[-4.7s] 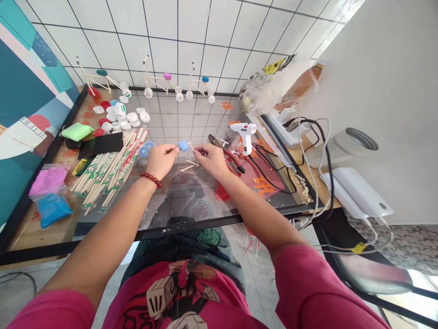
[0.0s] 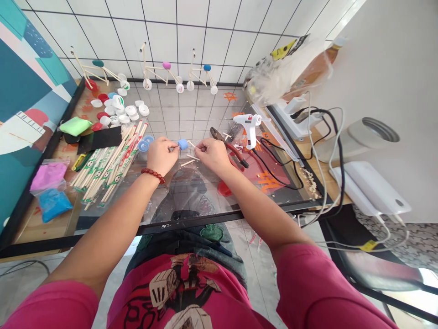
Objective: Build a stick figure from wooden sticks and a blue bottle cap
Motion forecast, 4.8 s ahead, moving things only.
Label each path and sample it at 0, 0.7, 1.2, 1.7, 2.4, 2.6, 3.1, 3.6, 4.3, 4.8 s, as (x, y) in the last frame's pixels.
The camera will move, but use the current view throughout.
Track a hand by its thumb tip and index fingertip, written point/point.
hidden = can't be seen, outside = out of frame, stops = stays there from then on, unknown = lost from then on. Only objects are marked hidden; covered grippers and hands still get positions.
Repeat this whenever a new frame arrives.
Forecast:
short wooden stick: (193, 157) (193, 157) (193, 157) (193, 157) (193, 157) (193, 157) (193, 157) (193, 157) (192, 156) (182, 156)
left hand: (178, 147)/(179, 150) (178, 147)/(180, 149) (178, 147)/(179, 148) (178, 148)/(179, 148) (176, 147)/(177, 144) (174, 149)/(176, 143) (171, 149)/(176, 141) (171, 149)/(176, 140) (181, 162)/(182, 161) (168, 158)/(172, 161)
right hand: (198, 149)/(196, 152) (196, 148)/(194, 152) (193, 149)/(194, 149) (196, 149)/(196, 151) (202, 146)/(195, 144) (204, 147)/(196, 144) (205, 150)/(196, 147) (205, 150)/(196, 147) (203, 156)/(201, 159) (188, 162)/(189, 166)

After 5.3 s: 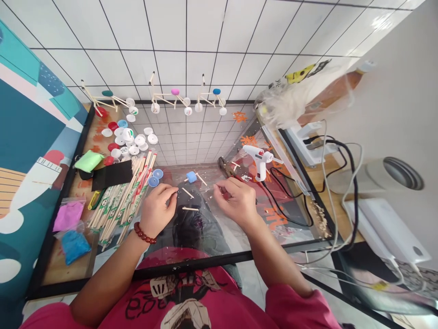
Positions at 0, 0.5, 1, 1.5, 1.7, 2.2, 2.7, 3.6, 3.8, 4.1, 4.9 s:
short wooden stick: (190, 209) (190, 209) (190, 197) (190, 205) (188, 205) (187, 193) stops
left hand: (174, 194)/(179, 191) (176, 195)/(180, 193) (183, 202)/(189, 196) (181, 199)/(186, 200) (180, 198)/(184, 200) (183, 191)/(183, 187) (178, 190)/(182, 185) (178, 195)/(185, 188) (177, 197)/(185, 193) stops
right hand: (217, 185)/(215, 188) (196, 210)/(199, 209) (196, 201)/(196, 202) (198, 207)/(193, 203) (195, 212)/(190, 207) (197, 197)/(197, 200) (193, 197)/(197, 199) (191, 208)/(191, 207) (190, 210)/(188, 205) (190, 210)/(191, 210) (226, 191)/(235, 180)

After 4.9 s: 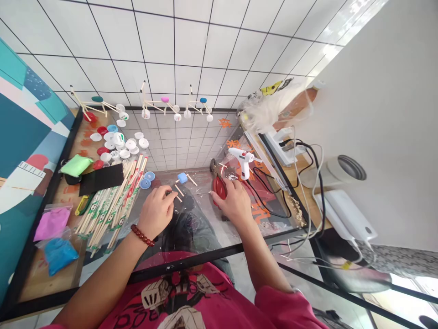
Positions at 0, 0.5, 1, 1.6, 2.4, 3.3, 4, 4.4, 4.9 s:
small white cotton swab piece: (223, 165) (222, 166) (182, 196) (174, 202) (176, 204) stops
left hand: (169, 199)/(177, 195) (169, 200)/(177, 195) (179, 200)/(179, 194) (174, 203)/(179, 203) (178, 205)/(178, 212) (177, 204)/(176, 214) (178, 202)/(183, 212) (180, 203)/(181, 213) (177, 205)/(176, 210)
right hand: (216, 190)/(224, 180) (224, 171)/(223, 174) (193, 195)/(190, 197) (183, 205)/(179, 204) (183, 205)/(177, 207) (184, 206)/(179, 208) (190, 199)/(182, 200) (186, 202)/(181, 205) (184, 206)/(177, 206)

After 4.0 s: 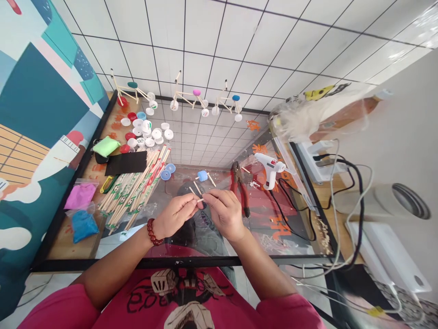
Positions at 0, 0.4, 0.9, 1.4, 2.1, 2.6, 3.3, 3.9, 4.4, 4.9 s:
small white cotton swab piece: (201, 200) (200, 200) (198, 201) (196, 203) (195, 207) (198, 206) (198, 203) (196, 205) (197, 205) (200, 208)
left hand: (198, 199)/(200, 210) (200, 201)/(199, 211) (195, 201)/(193, 207) (188, 200)/(188, 206) (189, 207)/(189, 212) (193, 208)/(192, 211) (196, 207)/(196, 209) (194, 205)/(194, 213) (195, 206)/(196, 211) (195, 210)/(197, 215)
right hand: (210, 198)/(202, 198) (205, 201)/(200, 203) (202, 205)/(194, 203) (204, 205)/(196, 208) (198, 208)/(195, 215) (199, 207)/(197, 214) (199, 203)/(198, 212) (197, 207)/(200, 218) (198, 208)/(198, 216) (200, 207)/(199, 218)

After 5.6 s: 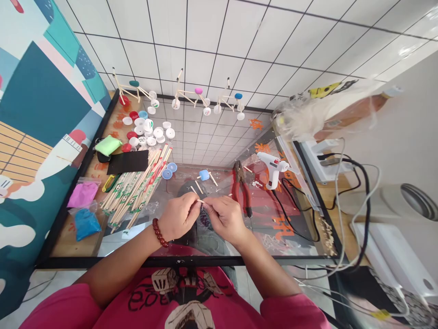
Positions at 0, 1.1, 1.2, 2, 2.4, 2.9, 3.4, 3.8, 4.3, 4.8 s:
left hand: (198, 203)/(197, 209) (193, 207)/(192, 215) (192, 207)/(191, 216) (191, 202)/(191, 209) (199, 200)/(200, 198) (192, 201)/(195, 206) (199, 200)/(199, 201) (200, 202)/(199, 204) (199, 200)/(193, 206) (189, 193)/(186, 204)

